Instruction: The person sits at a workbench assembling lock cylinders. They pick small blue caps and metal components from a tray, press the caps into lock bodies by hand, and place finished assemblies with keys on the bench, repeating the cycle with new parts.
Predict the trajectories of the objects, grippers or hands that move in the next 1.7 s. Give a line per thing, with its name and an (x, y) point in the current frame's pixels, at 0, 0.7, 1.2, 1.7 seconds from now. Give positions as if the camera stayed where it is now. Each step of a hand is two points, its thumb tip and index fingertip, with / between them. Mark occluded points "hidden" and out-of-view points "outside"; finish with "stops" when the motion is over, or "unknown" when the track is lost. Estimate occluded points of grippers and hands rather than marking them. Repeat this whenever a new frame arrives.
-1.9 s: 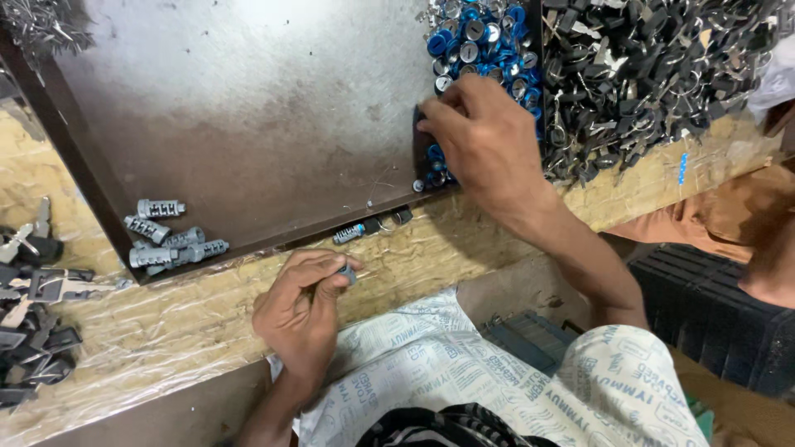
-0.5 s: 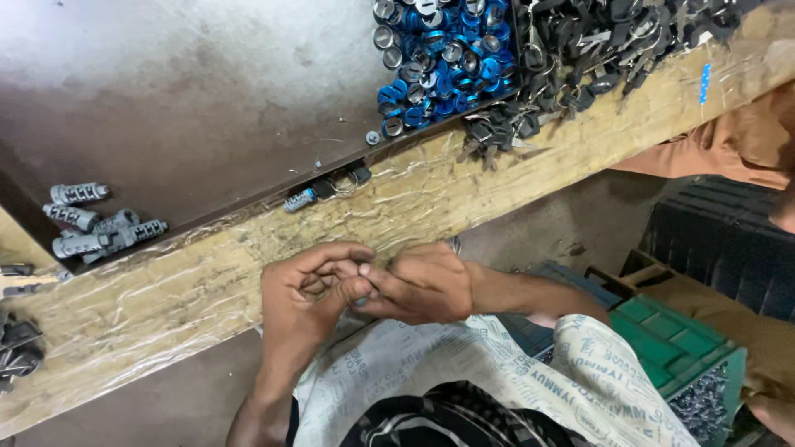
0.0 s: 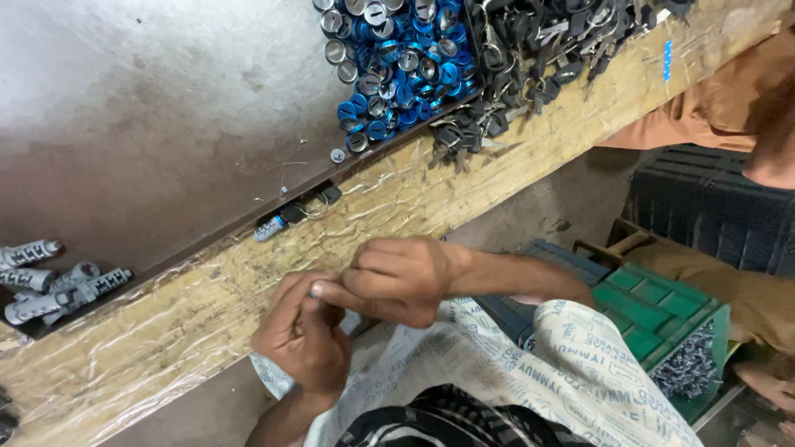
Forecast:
grey lock cylinder: hidden (280, 294) (332, 290) (314, 294)
blue lock cap: hidden (283, 288) (337, 287) (322, 292)
black keys on a ring with a capped cylinder: (296, 214) (331, 210) (378, 235) (357, 283)
left hand: (315, 290)/(324, 269) (282, 282)/(282, 270) (335, 281)/(337, 271) (325, 289)/(324, 277)
right hand: (354, 293)/(320, 278) (388, 243)/(370, 202) (371, 279)/(384, 255) (335, 299)/(352, 281)

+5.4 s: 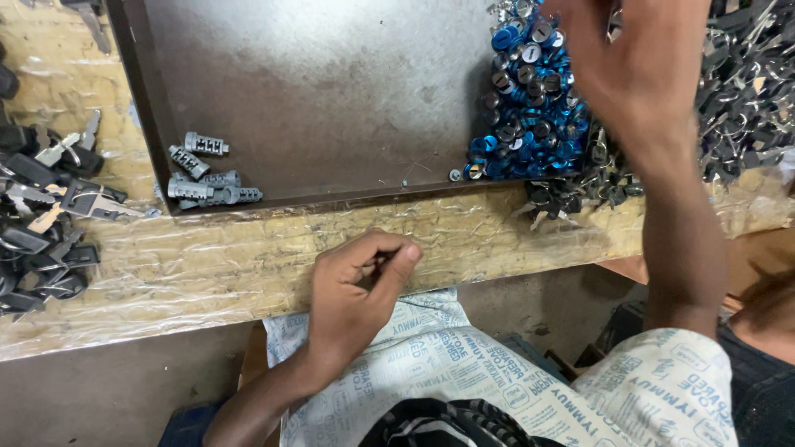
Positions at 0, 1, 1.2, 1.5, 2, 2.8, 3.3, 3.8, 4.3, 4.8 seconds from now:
small metal lock shutter: hidden hidden hidden (410, 252) (415, 248) hidden hidden hidden (393, 234) (369, 229)
left hand: (416, 254)/(418, 255) (369, 233)/(368, 234) (372, 238)/(374, 243) (399, 252)/(403, 252) (405, 248)/(405, 251) (372, 237)/(370, 239) (363, 228)/(359, 233) (348, 221)/(351, 227) (381, 233)/(394, 229) (369, 232)/(380, 226)
right hand: (560, 24)/(552, 29) (422, 38)/(408, 29) (414, 156)/(414, 150) (426, 258)/(421, 249) (428, 252)/(422, 243) (388, 210)/(382, 196) unknown

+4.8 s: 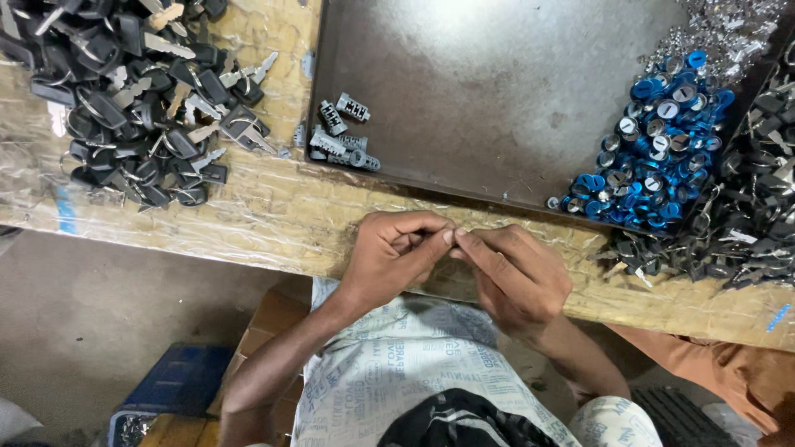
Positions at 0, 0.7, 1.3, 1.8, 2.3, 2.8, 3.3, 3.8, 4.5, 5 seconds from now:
grey lock cylinder: (353, 108) (393, 116) (476, 251) (483, 251) (474, 278) (448, 243) (454, 242) (459, 259) (453, 259) (448, 260)
blue lock cap: hidden hidden hidden hidden hidden hidden hidden (503, 237) (464, 248) (440, 255)
small metal lock shutter: (452, 232) (457, 239) (462, 246) hidden hidden hidden hidden hidden hidden hidden
left hand: (450, 235)/(460, 233) (445, 235)/(443, 240) (454, 241)/(458, 252) (463, 243)/(457, 248) (472, 294)/(460, 264) (439, 242)/(443, 235) (451, 246)/(450, 236) (449, 259)/(450, 249) (444, 307)/(450, 295) (450, 254)/(443, 245)
right hand: (463, 243)/(466, 229) (415, 132)/(407, 93) (473, 263)/(486, 242) (477, 264)/(488, 244) (463, 287)/(481, 269) (596, 195)/(608, 184) (593, 152)/(601, 146) (515, 249)/(526, 228) (451, 318)/(486, 304) (565, 262)/(599, 257)

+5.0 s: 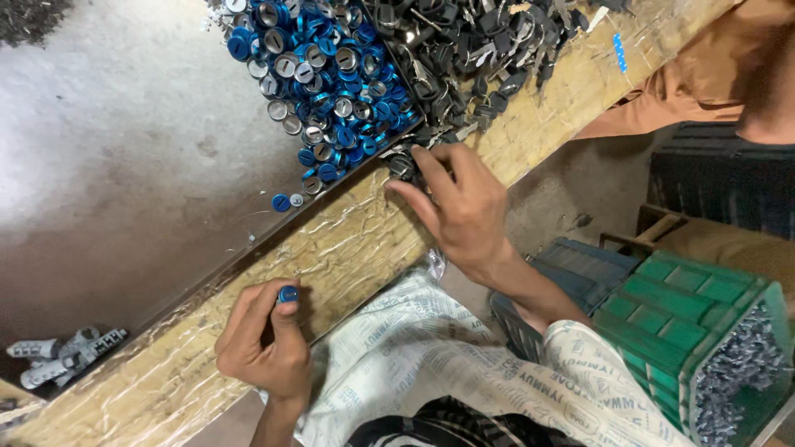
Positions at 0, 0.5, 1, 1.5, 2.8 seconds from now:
grey lock cylinder: (286, 299) (278, 303) (321, 295) (314, 303) (340, 233)
blue lock cap: (288, 294) (281, 298) (325, 290) (321, 296) (346, 251)
bunch of black-headed keys: (405, 168) (342, 232) (439, 195) (367, 244) (332, 308)
left hand: (289, 289)/(289, 281) (277, 295)/(285, 291) (326, 291)/(329, 280) (320, 304)/(323, 284) (258, 376)/(256, 295)
right hand: (388, 194)/(403, 167) (369, 244)/(361, 227) (485, 202)/(453, 179) (384, 265)/(385, 261) (333, 257)/(326, 271)

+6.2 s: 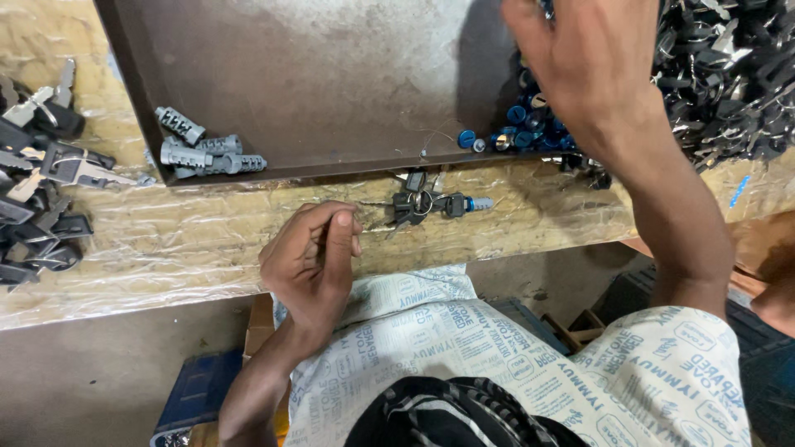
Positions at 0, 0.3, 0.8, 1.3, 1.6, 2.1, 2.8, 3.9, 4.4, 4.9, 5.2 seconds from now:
small metal lock shutter: hidden (415, 263) hidden hidden hidden hidden (396, 214) (408, 224) (390, 216) hidden hidden
left hand: (346, 217)/(352, 210) (400, 260)/(405, 247) (396, 228)/(402, 223) (370, 201)/(373, 203) (384, 211)/(381, 211) (384, 206)/(380, 204) (383, 213)/(391, 216) (398, 224)/(390, 218) (382, 213)/(380, 208) (360, 188)/(358, 189) (364, 193)/(359, 193)

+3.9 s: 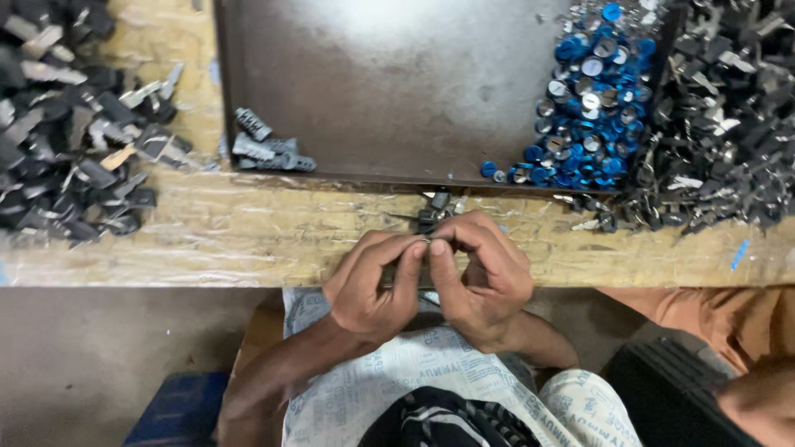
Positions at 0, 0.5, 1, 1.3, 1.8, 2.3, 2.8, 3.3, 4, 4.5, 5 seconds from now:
grey lock cylinder: (297, 163) (297, 163) (297, 163) (297, 163) (297, 163) (297, 163) (297, 163) (297, 163) (297, 163) (334, 159) (422, 151)
small metal lock shutter: (429, 243) (413, 234) hidden hidden hidden hidden (426, 229) (419, 237) (407, 234) hidden hidden
left hand: (419, 243)/(414, 236) (407, 231)/(406, 225) (388, 208)/(386, 209) (392, 213)/(386, 212) (385, 202)/(383, 201) (374, 197)/(377, 200) (415, 228)/(428, 228) (406, 237)/(418, 231) (397, 234)/(403, 232) (403, 240)/(402, 239) (391, 221)/(403, 232)
right hand: (436, 240)/(442, 232) (424, 234)/(436, 221) outside outside outside unknown

